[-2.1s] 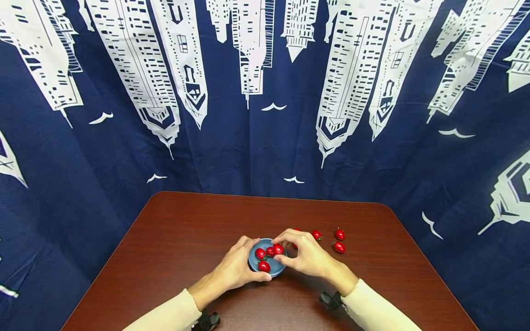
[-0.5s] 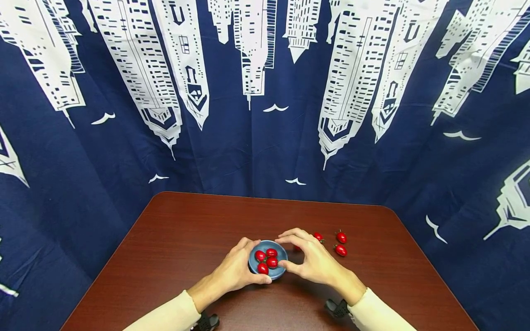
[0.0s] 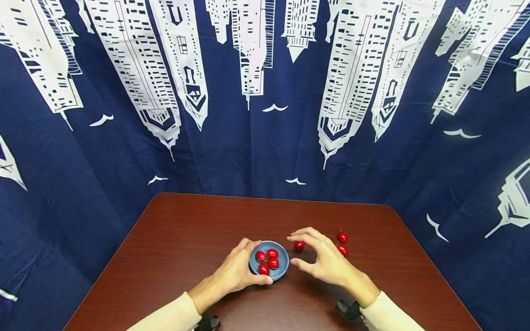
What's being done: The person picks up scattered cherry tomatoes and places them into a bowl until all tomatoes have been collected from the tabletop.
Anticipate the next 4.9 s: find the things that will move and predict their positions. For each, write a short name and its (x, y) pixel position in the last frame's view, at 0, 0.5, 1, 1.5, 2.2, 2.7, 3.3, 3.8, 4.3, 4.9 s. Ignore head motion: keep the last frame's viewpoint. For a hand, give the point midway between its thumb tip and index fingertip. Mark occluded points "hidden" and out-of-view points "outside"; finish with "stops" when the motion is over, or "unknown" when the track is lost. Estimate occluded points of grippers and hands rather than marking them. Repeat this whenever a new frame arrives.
red cherry tomato: (343, 250) (343, 250) (343, 250) (343, 250) (343, 250) (343, 250) (340, 251) (337, 249) (330, 248) (317, 248)
right hand: (295, 250) (310, 248) (325, 246) (337, 246) (342, 249) (340, 250) (341, 251) (338, 249) (331, 247) (316, 248)

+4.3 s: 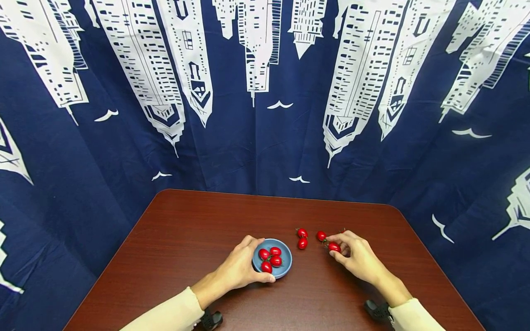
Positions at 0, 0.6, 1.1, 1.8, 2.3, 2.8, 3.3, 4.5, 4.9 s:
red cherry tomato: (334, 247) (321, 247) (305, 250) (286, 259) (278, 264) (276, 270) stops
right hand: (335, 247) (320, 247) (304, 251) (286, 260) (279, 263) (281, 262) (290, 257) (326, 243) (336, 239)

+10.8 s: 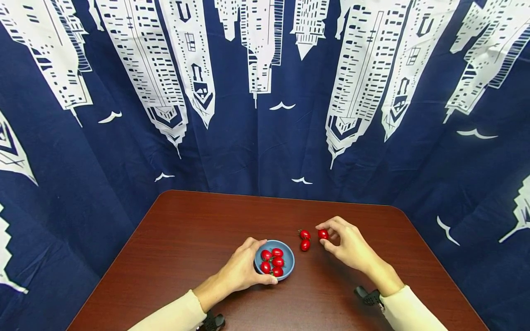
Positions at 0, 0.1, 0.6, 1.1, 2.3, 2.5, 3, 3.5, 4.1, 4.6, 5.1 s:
red cherry tomato: (323, 234) (321, 235) (314, 242) (304, 247) (286, 258) stops
right hand: (324, 235) (323, 236) (316, 243) (306, 249) (287, 252) (288, 252) (295, 249) (314, 240) (323, 237) stops

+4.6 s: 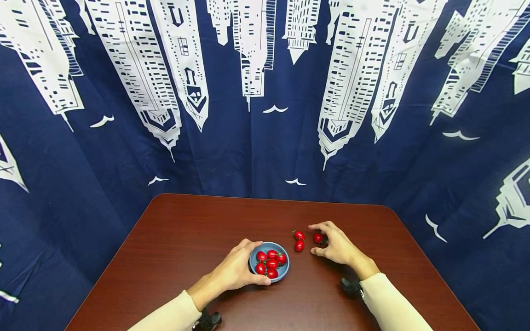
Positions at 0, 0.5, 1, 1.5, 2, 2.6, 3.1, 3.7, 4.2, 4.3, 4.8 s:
red cherry tomato: (318, 238) (317, 238) (316, 237) (315, 236) (311, 235) (301, 244) (296, 251) (286, 257) (281, 267) stops
right hand: (317, 239) (317, 239) (317, 239) (318, 237) (314, 237) (302, 245) (296, 254) (287, 261) (282, 264) (282, 264) (286, 258)

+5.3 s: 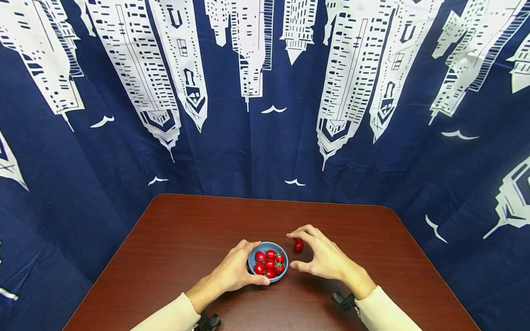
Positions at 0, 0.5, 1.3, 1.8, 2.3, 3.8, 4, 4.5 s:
red cherry tomato: (298, 246) (298, 246) (300, 248) (301, 248) (297, 244) (274, 240) (271, 240) (268, 242)
right hand: (295, 251) (299, 245) (304, 250) (304, 250) (301, 246) (277, 242) (273, 243) (269, 244)

